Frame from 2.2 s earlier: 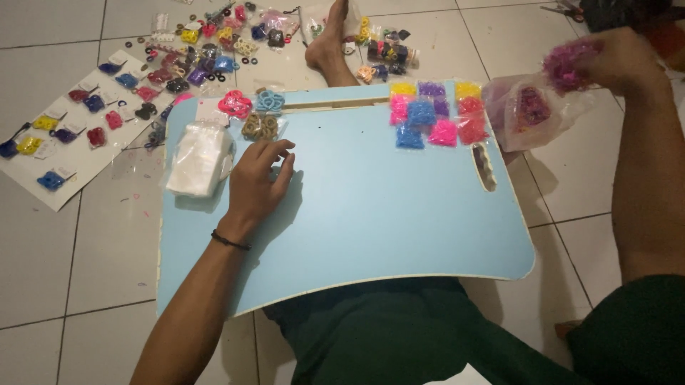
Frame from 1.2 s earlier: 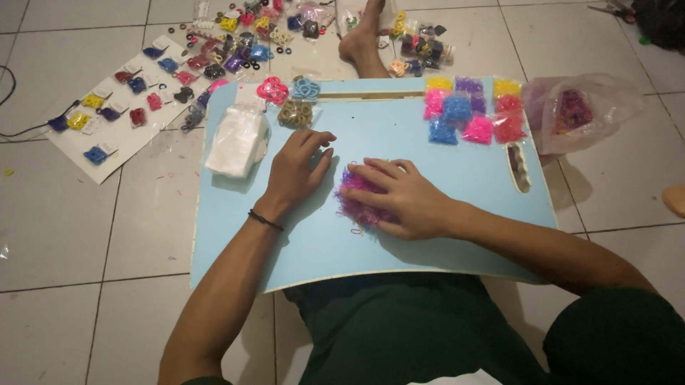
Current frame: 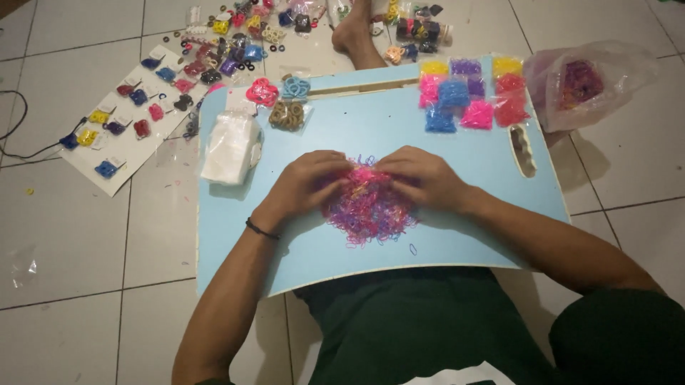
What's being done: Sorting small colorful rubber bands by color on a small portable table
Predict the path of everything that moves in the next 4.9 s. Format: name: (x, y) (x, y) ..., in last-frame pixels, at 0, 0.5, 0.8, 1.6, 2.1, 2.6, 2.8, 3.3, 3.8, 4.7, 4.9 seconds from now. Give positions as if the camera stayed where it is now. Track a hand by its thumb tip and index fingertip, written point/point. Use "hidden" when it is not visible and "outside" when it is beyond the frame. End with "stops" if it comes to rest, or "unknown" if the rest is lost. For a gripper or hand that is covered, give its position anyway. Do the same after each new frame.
bunch of mixed-color rubber bands: (368, 201) (357, 199) (354, 196) (357, 197) (355, 200) (354, 200) (357, 199) (363, 199) (363, 200) (365, 202) (366, 204)
left hand: (346, 182)/(352, 167) (335, 162)/(342, 139) (325, 153)/(335, 136) (325, 152)/(332, 136) (333, 160)/(339, 143) (315, 167)/(325, 152) (319, 200)/(315, 173) (325, 177)/(335, 161) (336, 179)/(342, 171) (324, 161)/(337, 150) (317, 159)/(337, 152)
right hand: (382, 182)/(374, 170) (367, 231)/(347, 167) (366, 186)/(354, 167) (397, 245)/(373, 196) (383, 220)/(364, 171) (388, 227)/(367, 198) (383, 226)/(359, 181) (384, 225)/(360, 185) (378, 222)/(356, 179) (361, 215)/(346, 183) (359, 211)/(350, 184)

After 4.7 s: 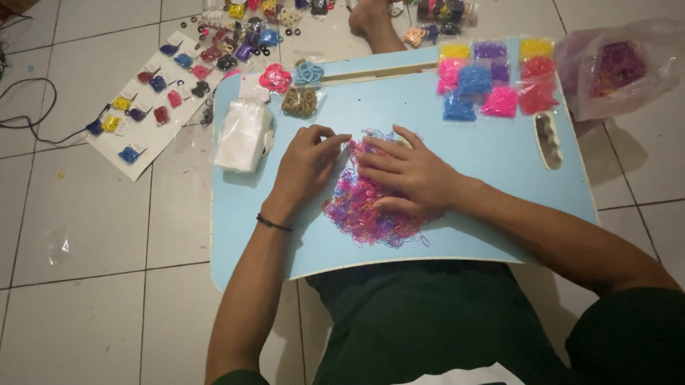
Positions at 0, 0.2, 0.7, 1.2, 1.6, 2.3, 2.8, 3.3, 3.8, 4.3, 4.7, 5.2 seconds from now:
left hand: (337, 153)/(350, 142) (330, 151)/(351, 144) (326, 150)/(346, 143) (313, 148)/(339, 139) (310, 149)/(334, 146) (301, 150)/(323, 144) (326, 154)/(345, 146) (318, 152)/(345, 144) (308, 148)/(326, 141) (327, 157)/(351, 156) (307, 148)/(326, 146) (315, 156)/(337, 155)
right hand: (374, 209)/(360, 175) (372, 205)/(363, 177) (373, 201)/(355, 169) (371, 202)/(348, 172) (375, 192)/(358, 164) (376, 186)/(361, 163) (376, 184)/(360, 159) stops

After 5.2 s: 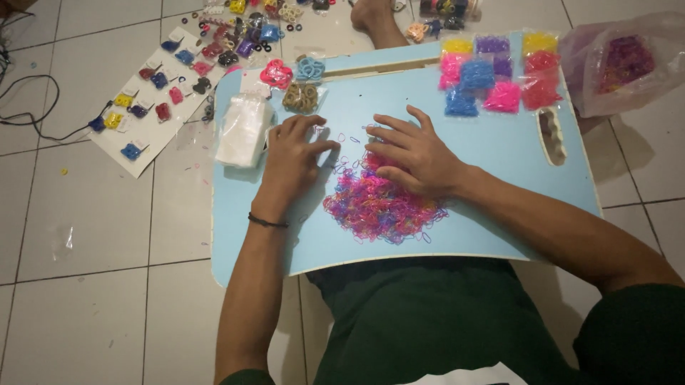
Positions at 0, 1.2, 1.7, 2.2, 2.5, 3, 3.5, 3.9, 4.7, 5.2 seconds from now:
left hand: (315, 150)/(337, 149) (322, 158)/(352, 124) (343, 160)/(361, 128) (356, 150)/(363, 123) (347, 146)/(355, 122) (367, 148)/(374, 132) (376, 165)/(382, 153) (372, 158)/(381, 151) (346, 143)/(355, 133) (315, 116)/(324, 105)
right hand: (377, 172)/(363, 149) (381, 171)/(371, 148) (394, 134)/(378, 122) (388, 141)/(373, 123) (399, 126)/(377, 115) (413, 108)/(384, 117) (409, 113)/(387, 121) (408, 112)/(387, 122) (390, 188)/(388, 181) (393, 136)/(387, 133)

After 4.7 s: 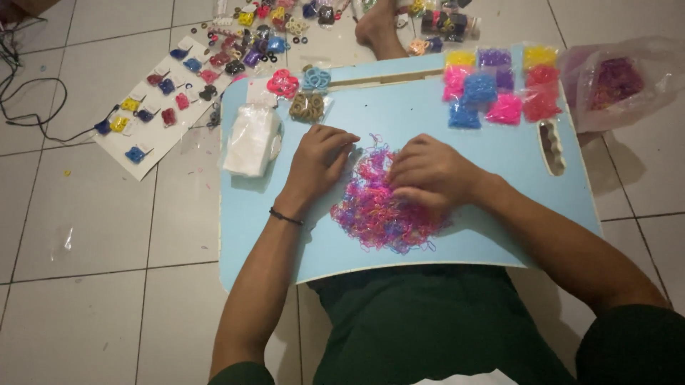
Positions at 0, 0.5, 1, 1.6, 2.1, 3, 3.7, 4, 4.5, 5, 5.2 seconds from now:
bunch of mixed-color rubber bands: (391, 203) (391, 199) (391, 199) (391, 199) (391, 199) (394, 197) (395, 198) (395, 196) (402, 200) stops
left hand: (348, 150)/(358, 141) (320, 124)/(330, 114) (247, 283)/(240, 266) (244, 280)/(233, 260) (167, 239)/(162, 221) (388, 224)/(378, 184) (378, 233)/(374, 193) (388, 235)/(380, 194) (376, 210)/(365, 172) (357, 208)/(353, 176) (364, 206)/(359, 172)
right hand: (391, 195)/(389, 188) (394, 145)/(388, 142) (402, 129)/(392, 132) (395, 135)/(386, 140) (394, 137)/(386, 138) (404, 126)/(391, 134) (404, 128)/(392, 136) (402, 132)/(390, 135) (386, 200)/(366, 172) (385, 189)/(370, 168) (384, 189)/(367, 164)

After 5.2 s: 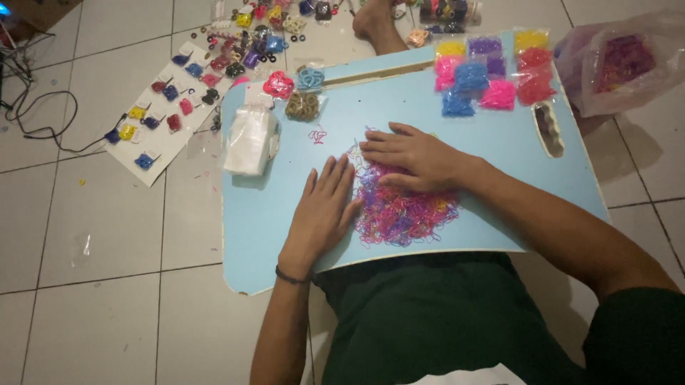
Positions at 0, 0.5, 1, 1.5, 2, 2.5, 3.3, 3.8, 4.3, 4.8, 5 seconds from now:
left hand: (361, 201)/(355, 167) (366, 178)/(365, 147) (361, 192)/(362, 165) (368, 188)/(372, 165) (381, 162)/(395, 146) (365, 165)/(381, 149) (354, 158)/(368, 150) (350, 153)/(370, 151) (341, 149)/(361, 152) (340, 148)/(358, 151) (340, 146)/(361, 147)
right hand: (380, 183)/(363, 159) (394, 138)/(378, 129) (394, 133)/(378, 129) (395, 131)/(379, 128) (411, 113)/(391, 113) (389, 147)/(368, 134) (382, 158)/(367, 146) (401, 124)/(383, 130) (388, 150)/(373, 141) (385, 165)/(370, 153) (384, 160)/(368, 145)

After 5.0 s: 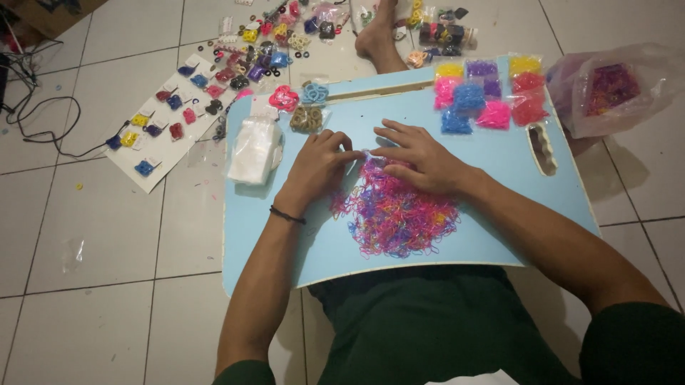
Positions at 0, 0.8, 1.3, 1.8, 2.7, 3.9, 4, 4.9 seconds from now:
right hand: (385, 170)/(370, 155) (383, 180)/(365, 158) (381, 190)/(363, 166) (378, 201)/(356, 178) (379, 184)/(366, 158) (377, 194)/(359, 171) (378, 194)/(361, 172) (377, 194)/(366, 169)

